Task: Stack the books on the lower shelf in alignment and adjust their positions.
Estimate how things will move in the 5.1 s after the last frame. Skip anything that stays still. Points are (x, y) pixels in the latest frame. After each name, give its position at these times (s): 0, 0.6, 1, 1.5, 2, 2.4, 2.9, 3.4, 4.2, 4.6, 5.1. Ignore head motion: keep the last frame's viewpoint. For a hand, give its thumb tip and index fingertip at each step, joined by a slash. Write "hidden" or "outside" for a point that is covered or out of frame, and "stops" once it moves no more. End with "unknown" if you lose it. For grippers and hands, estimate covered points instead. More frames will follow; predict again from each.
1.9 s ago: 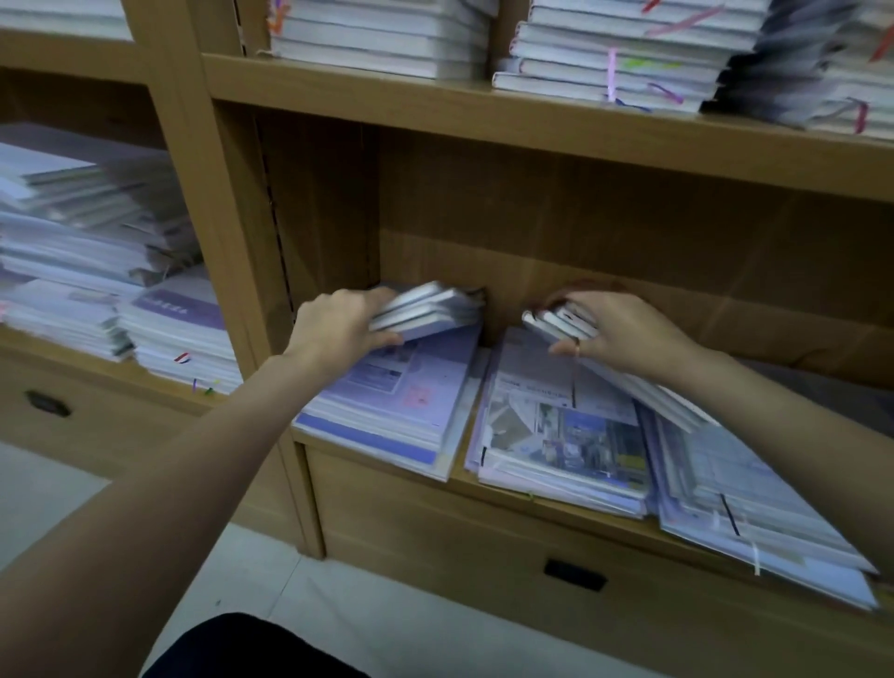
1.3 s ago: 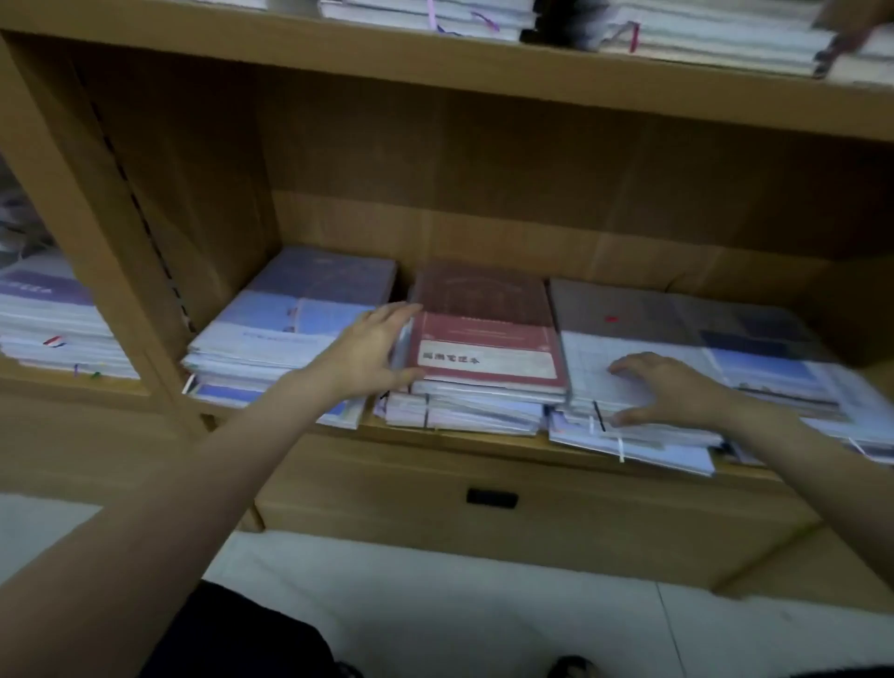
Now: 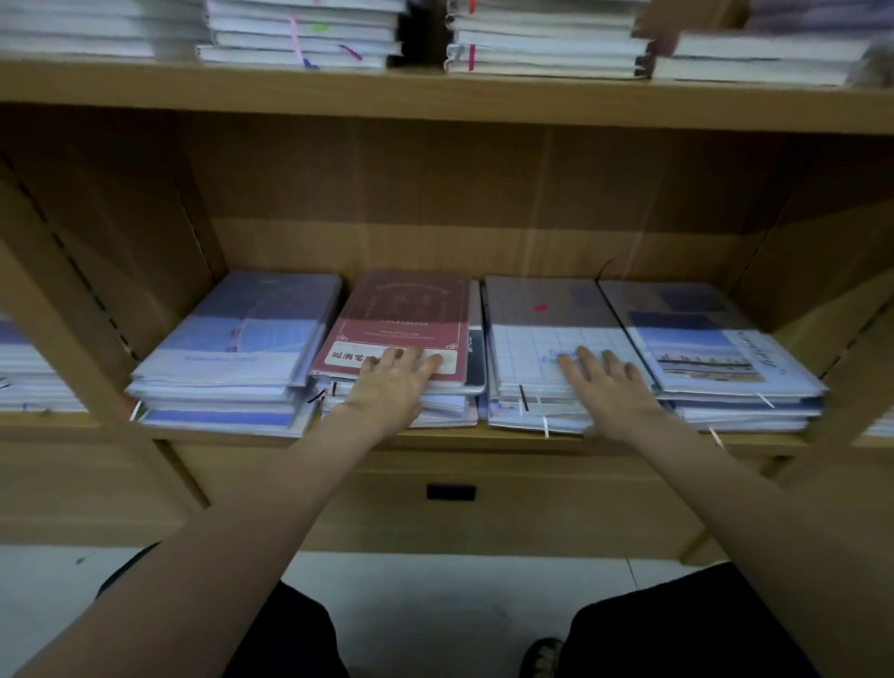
bunch of notebooks with maroon cover: (402, 328) (408, 309) stops
tall stack of white books with colored ribbons: (98, 28) (98, 28) (98, 28) outside (147, 4) (145, 4) (164, 12) (179, 14) (164, 10) stops
left hand: (416, 391)/(439, 343) (266, 233)/(281, 172) outside (5, 1)/outside (44, 32)/outside outside outside outside outside outside outside
right hand: (585, 423)/(563, 350) (487, 217)/(474, 113) outside outside outside (95, 48)/outside (162, 40)/(183, 11) outside outside outside outside

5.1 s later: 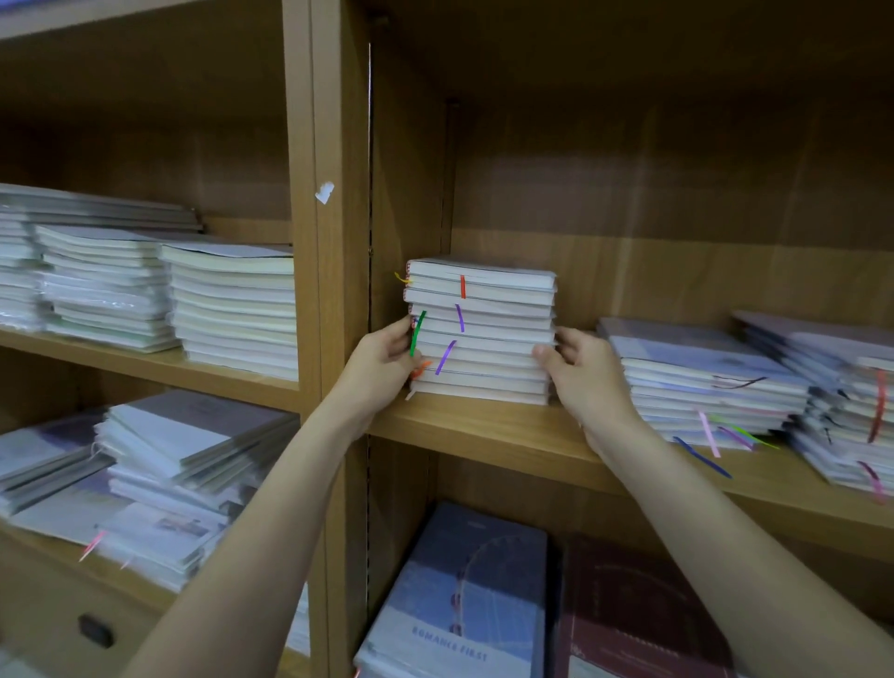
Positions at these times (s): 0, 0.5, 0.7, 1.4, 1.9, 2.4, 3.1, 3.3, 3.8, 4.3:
left hand: (419, 354)/(419, 310) (424, 349)/(409, 298) (421, 349)/(414, 297) (420, 312)/(423, 289) (425, 310)/(422, 291) (438, 301)/(435, 276) (449, 309)/(430, 268) (449, 311)/(424, 265) (427, 294)/(421, 265) (428, 295)/(424, 269)
right hand: (534, 339)/(530, 331) (525, 335)/(545, 313) (537, 329)/(543, 309) (545, 318)/(535, 331) (540, 318)/(536, 315) (540, 294)/(550, 274) (539, 288)/(568, 266) (543, 291)/(542, 279) (549, 288)/(553, 272) (549, 290)/(553, 277)

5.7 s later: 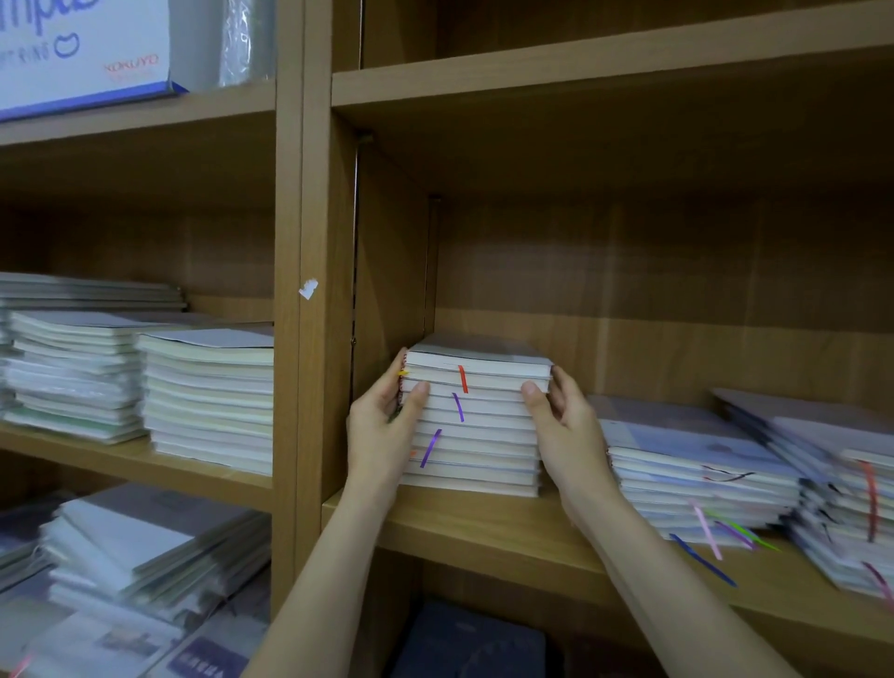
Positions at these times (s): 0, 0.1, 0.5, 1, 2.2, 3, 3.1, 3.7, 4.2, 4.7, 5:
tall stack of white books with colored ribbons: (474, 418) (473, 419) (473, 421) (476, 417) (471, 413) (450, 411) stops
left hand: (426, 386)/(405, 350) (431, 381)/(405, 346) (423, 355)/(407, 332) (447, 438)/(417, 367) (391, 505)/(403, 487) (428, 483)/(402, 479) (426, 482)/(403, 482) (426, 488)/(412, 481) (424, 491)/(412, 480) (449, 442)/(415, 379) (449, 446)/(419, 378)
right hand: (524, 376)/(546, 355) (524, 375)/(549, 354) (532, 361)/(545, 346) (484, 409)/(548, 351) (498, 481)/(522, 397) (467, 476)/(500, 398) (463, 483)/(500, 414) (467, 456)/(516, 367) (465, 432)/(514, 365) (479, 391)/(489, 379) (481, 390)/(482, 389)

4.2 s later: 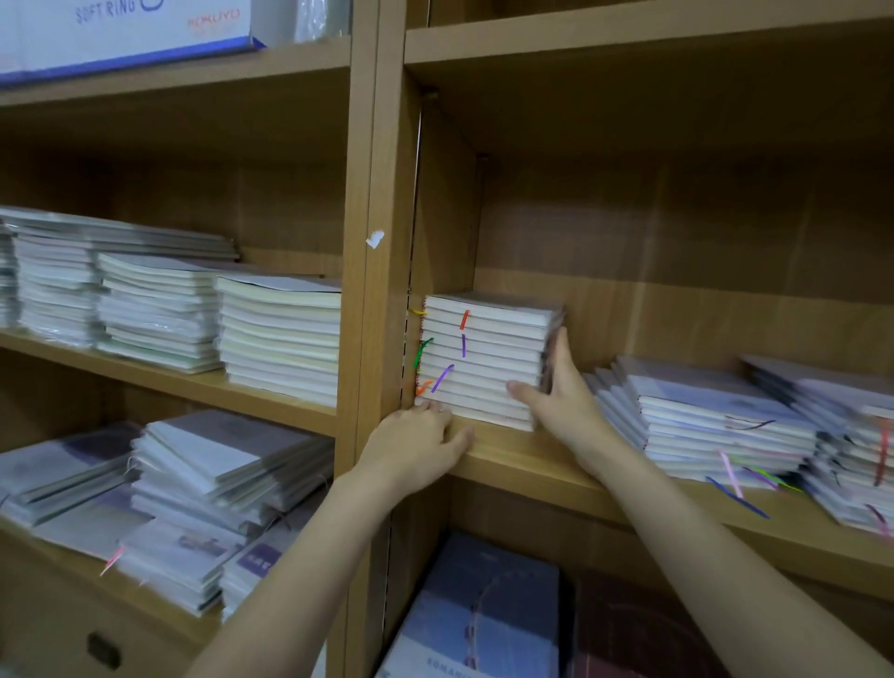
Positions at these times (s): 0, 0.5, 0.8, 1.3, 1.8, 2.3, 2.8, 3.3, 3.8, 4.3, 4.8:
short stack of lavender-covered books with ribbons: (715, 421) (715, 421) (715, 421) (715, 421) (715, 421) (672, 417) stops
left hand: (469, 425)/(455, 417) (493, 384)/(463, 327) (493, 388)/(467, 327) (477, 385)/(459, 329) (672, 459)/(647, 362) (603, 447)/(594, 371) (606, 452)/(605, 396) (593, 451)/(596, 391) (592, 445)/(597, 372) (608, 417)/(594, 373) (606, 445)/(604, 405)
right hand: (506, 377)/(554, 320) (522, 341)/(530, 331) (524, 340)/(523, 340) (528, 363)/(573, 312) (724, 441)/(732, 378) (696, 468)/(726, 388) (683, 460)/(704, 418) (709, 409)/(711, 393) (706, 417)/(737, 380) (701, 426)/(711, 404) (686, 446)/(697, 411)

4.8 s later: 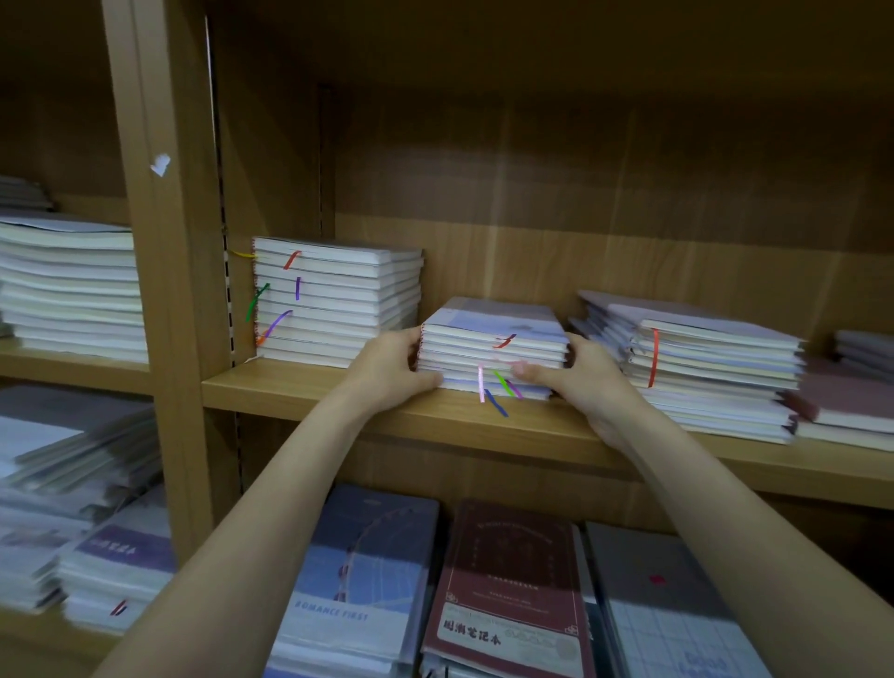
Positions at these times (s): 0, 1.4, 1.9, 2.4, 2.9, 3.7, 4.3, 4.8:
left hand: (440, 377)/(442, 340) (444, 326)/(458, 328) (419, 373)/(437, 339) (410, 373)/(424, 344) (411, 378)/(425, 343) (415, 378)/(430, 342) (413, 379)/(433, 348) (417, 370)/(424, 323)
right hand: (505, 369)/(521, 339) (520, 338)/(530, 332) (522, 386)/(547, 333) (527, 386)/(536, 341) (514, 394)/(528, 353) (524, 394)/(536, 352) (524, 392)/(532, 347) (514, 389)/(540, 336)

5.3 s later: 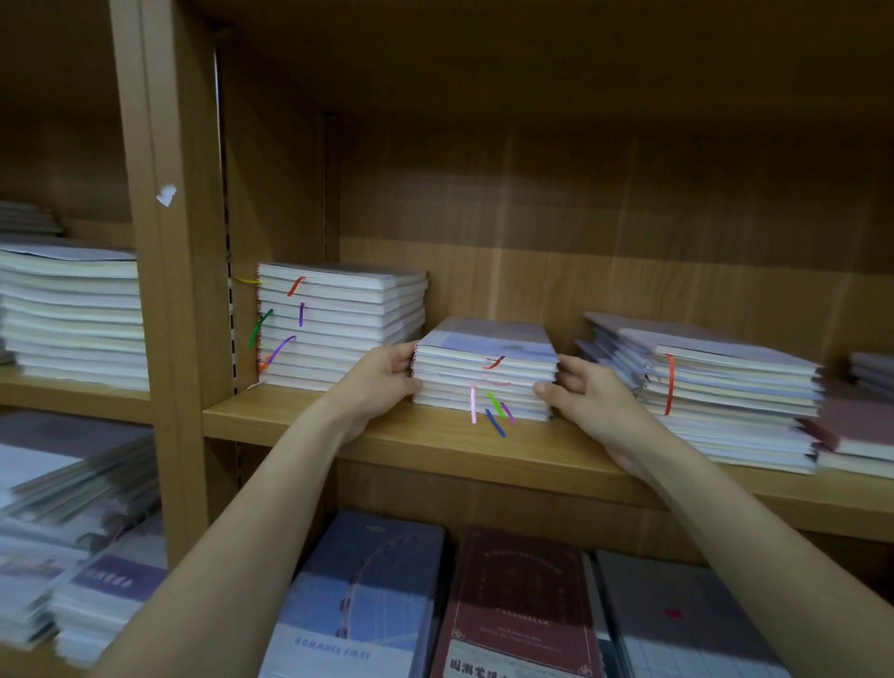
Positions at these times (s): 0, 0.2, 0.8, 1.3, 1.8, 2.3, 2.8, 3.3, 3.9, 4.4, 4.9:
left hand: (415, 386)/(437, 347) (418, 382)/(439, 343) (422, 385)/(442, 354) (419, 392)/(442, 342) (426, 399)/(439, 342) (421, 370)/(426, 328) (425, 367)/(437, 333) (425, 347)/(431, 327) (383, 352)/(396, 346) (463, 367)/(470, 336) (670, 453)/(633, 337)
right hand: (529, 387)/(527, 357) (535, 384)/(528, 356) (535, 389)/(531, 359) (541, 410)/(556, 337) (540, 408)/(553, 337) (537, 376)/(547, 344) (544, 360)/(529, 354) (545, 358)/(543, 347) (579, 363)/(563, 351) (745, 437)/(720, 392) (759, 462)/(791, 343)

